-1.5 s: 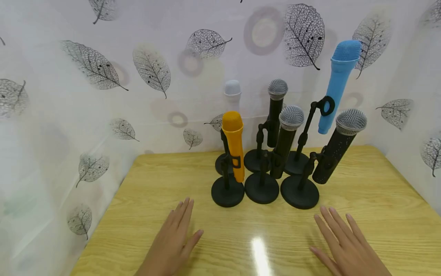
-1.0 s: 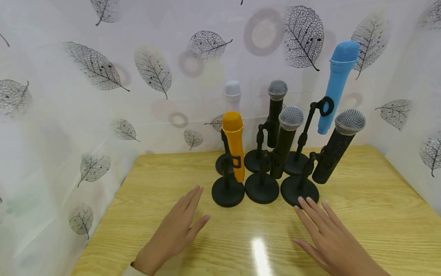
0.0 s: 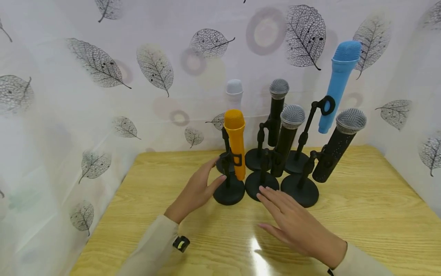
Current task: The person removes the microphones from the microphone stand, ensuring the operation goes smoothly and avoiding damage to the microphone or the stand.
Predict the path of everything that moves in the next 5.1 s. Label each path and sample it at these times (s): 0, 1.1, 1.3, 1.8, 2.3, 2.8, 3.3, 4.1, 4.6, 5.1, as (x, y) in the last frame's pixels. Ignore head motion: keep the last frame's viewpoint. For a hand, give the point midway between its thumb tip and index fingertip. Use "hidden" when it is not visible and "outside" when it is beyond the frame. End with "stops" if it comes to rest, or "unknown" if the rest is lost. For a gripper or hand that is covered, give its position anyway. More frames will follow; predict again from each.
orange microphone: (237, 142) (237, 142) (238, 144) (239, 149) (242, 154) (245, 159) (248, 162) (253, 167) (256, 167) (257, 168)
black stand of the orange microphone: (228, 180) (227, 181) (227, 183) (228, 187) (230, 193) (232, 198) (234, 202) (237, 207) (239, 207) (240, 208)
left hand: (222, 168) (230, 161) (231, 163) (232, 169) (234, 176) (236, 181) (239, 185) (243, 188) (247, 187) (248, 188)
right hand: (257, 212) (246, 189) (246, 186) (248, 181) (247, 177) (248, 174) (247, 173) (250, 176) (254, 178) (254, 176)

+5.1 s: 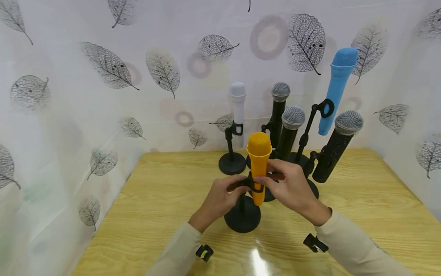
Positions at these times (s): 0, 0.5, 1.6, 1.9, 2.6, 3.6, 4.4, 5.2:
orange microphone: (259, 166) (259, 165) (258, 162) (258, 162) (258, 158) (261, 155) (262, 150) (261, 147)

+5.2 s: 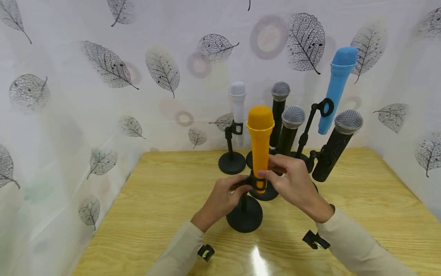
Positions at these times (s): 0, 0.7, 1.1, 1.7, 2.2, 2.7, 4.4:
orange microphone: (260, 146) (275, 119) (290, 127) (300, 157) (307, 186) (316, 204) hidden
black stand of the orange microphone: (244, 204) (245, 204) (245, 204) (245, 204) (234, 200) (221, 194) (196, 176)
left hand: (254, 185) (253, 185) (252, 189) (248, 194) (237, 190) (222, 184) (196, 166)
right hand: (258, 168) (268, 148) (285, 153) (300, 175) (310, 199) (320, 215) unknown

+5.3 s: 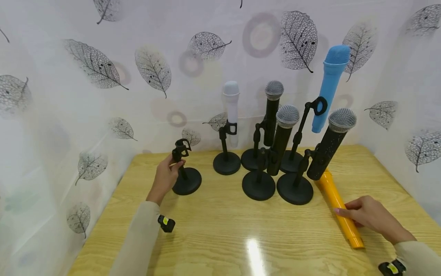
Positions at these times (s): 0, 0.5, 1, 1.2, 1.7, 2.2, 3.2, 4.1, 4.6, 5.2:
white microphone: (232, 112) (232, 112) (232, 112) (232, 112) (232, 112) (232, 112) (232, 112) (231, 120) (231, 127) (233, 139)
black stand of the white microphone: (225, 153) (225, 153) (225, 153) (225, 153) (225, 153) (225, 153) (226, 152) (225, 162) (224, 171) (225, 185)
left hand: (183, 160) (182, 159) (183, 174) (196, 179) (217, 173) (221, 153) (227, 142) (227, 154) (227, 164) (229, 178)
right hand: (340, 209) (340, 209) (347, 207) (347, 207) (331, 215) (298, 220) (271, 207) (266, 201) (265, 197) (262, 190)

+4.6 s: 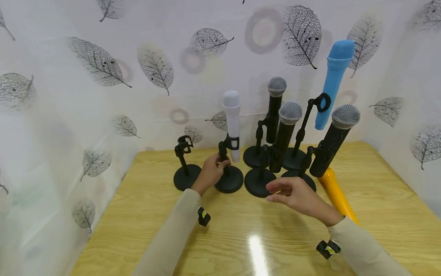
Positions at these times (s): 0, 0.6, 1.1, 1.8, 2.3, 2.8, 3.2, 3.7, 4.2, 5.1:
white microphone: (233, 124) (235, 136) (240, 146) (250, 154) (256, 157) (262, 159) (267, 161) stops
black stand of the white microphone: (226, 168) (227, 182) (230, 192) (236, 201) (240, 205) (244, 207) (247, 209) stops
left hand: (229, 161) (231, 175) (234, 186) (241, 194) (245, 198) (250, 199) (254, 201) (254, 189) (256, 183) (255, 181)
right hand: (267, 194) (264, 187) (261, 180) (256, 168) (255, 168) (259, 171) (263, 172) stops

